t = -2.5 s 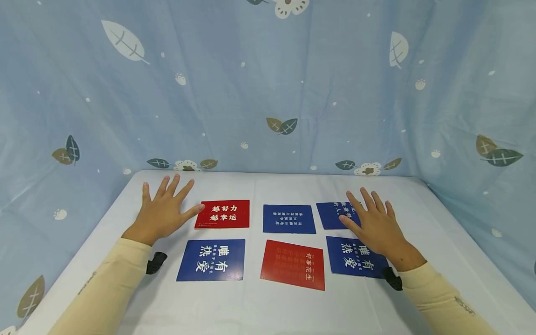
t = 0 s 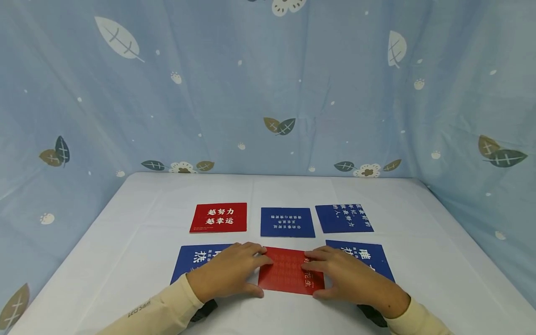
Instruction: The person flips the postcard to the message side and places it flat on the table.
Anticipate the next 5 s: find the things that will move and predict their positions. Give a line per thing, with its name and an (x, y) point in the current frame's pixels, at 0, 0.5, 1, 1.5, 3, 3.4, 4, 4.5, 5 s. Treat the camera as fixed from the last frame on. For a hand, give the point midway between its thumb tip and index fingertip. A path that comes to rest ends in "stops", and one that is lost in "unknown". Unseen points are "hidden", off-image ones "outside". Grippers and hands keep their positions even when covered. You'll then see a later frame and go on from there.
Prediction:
red postcard with faint print and white back: (291, 271) (291, 272) (291, 272) (292, 273) (293, 270) (294, 267) (293, 257) (292, 252) (292, 249)
left hand: (267, 284) (266, 284) (266, 285) (268, 285) (260, 280) (260, 277) (261, 263) (262, 251) (264, 242)
right hand: (305, 286) (304, 288) (303, 289) (303, 290) (315, 289) (321, 280) (322, 266) (320, 256) (317, 243)

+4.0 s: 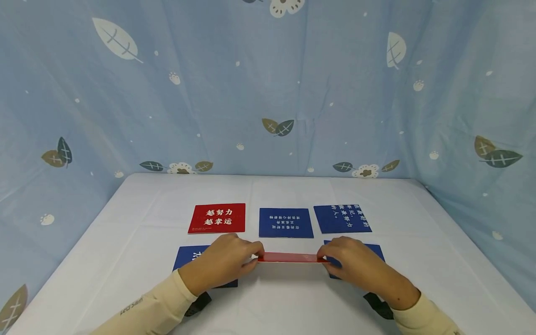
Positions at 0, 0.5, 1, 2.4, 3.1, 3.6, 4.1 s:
left hand: (259, 263) (260, 252) (262, 243) (265, 260) (264, 268) stops
right hand: (320, 266) (318, 257) (314, 244) (310, 254) (308, 263) (307, 267) (307, 268)

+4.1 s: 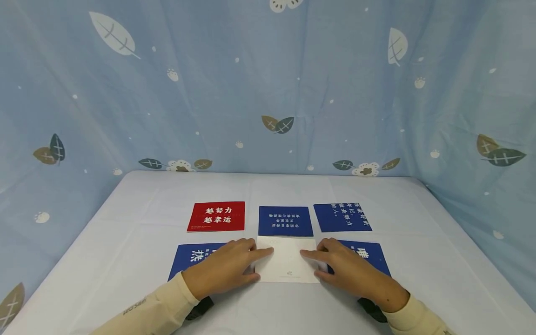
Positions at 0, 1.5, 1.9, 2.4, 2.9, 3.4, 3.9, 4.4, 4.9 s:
left hand: (263, 269) (263, 276) (264, 276) (264, 276) (266, 241) (267, 230) stops
right hand: (306, 267) (302, 234) (300, 232) unknown

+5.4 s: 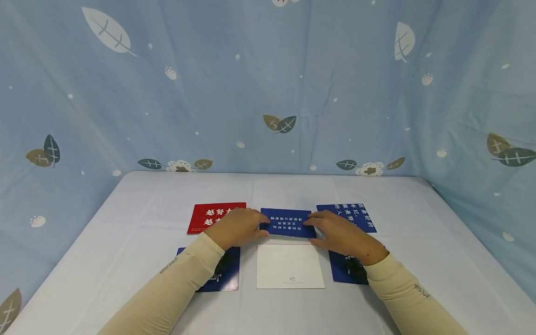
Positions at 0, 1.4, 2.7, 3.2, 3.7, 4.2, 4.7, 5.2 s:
blue postcard with small text and white back: (288, 222) (287, 216) (288, 213) (288, 209) (289, 206) (289, 206) (288, 212) (287, 215)
left hand: (266, 234) (263, 219) (261, 212) (263, 204) (263, 197) (265, 203) (267, 211) (266, 217)
right hand: (306, 236) (311, 222) (312, 215) (314, 209) (314, 201) (310, 207) (307, 214) (305, 218)

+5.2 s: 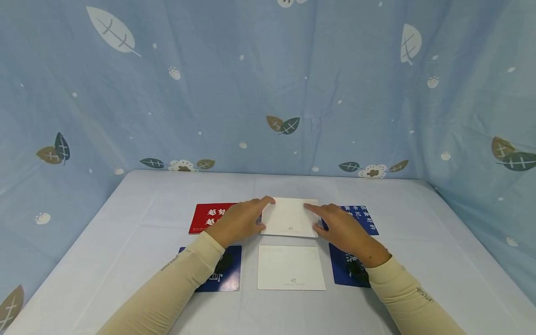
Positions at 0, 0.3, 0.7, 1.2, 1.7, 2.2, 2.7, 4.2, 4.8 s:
blue postcard with four large characters and white back: (219, 274) (219, 274) (219, 274) (219, 274) (219, 274) (219, 274) (219, 274) (219, 274) (208, 271)
left hand: (268, 218) (269, 220) (269, 221) (268, 223) (267, 227) (266, 230) (266, 230) (210, 273) (206, 284)
right hand: (308, 219) (307, 223) (309, 224) (309, 229) (309, 233) stops

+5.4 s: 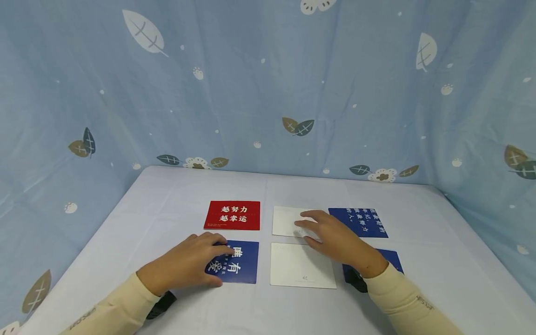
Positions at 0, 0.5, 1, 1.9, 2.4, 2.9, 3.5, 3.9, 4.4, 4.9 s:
blue postcard with four large characters and white back: (228, 262) (228, 261) (230, 260) (230, 254) (231, 250) (232, 247) stops
left hand: (225, 273) (226, 272) (226, 270) (220, 268) (200, 263) (200, 257) (202, 253) (203, 250) (206, 242) (209, 235)
right hand: (299, 234) (270, 251) (259, 266) (258, 268) (259, 264) (260, 259) (261, 257) (263, 252) (263, 247) (264, 240)

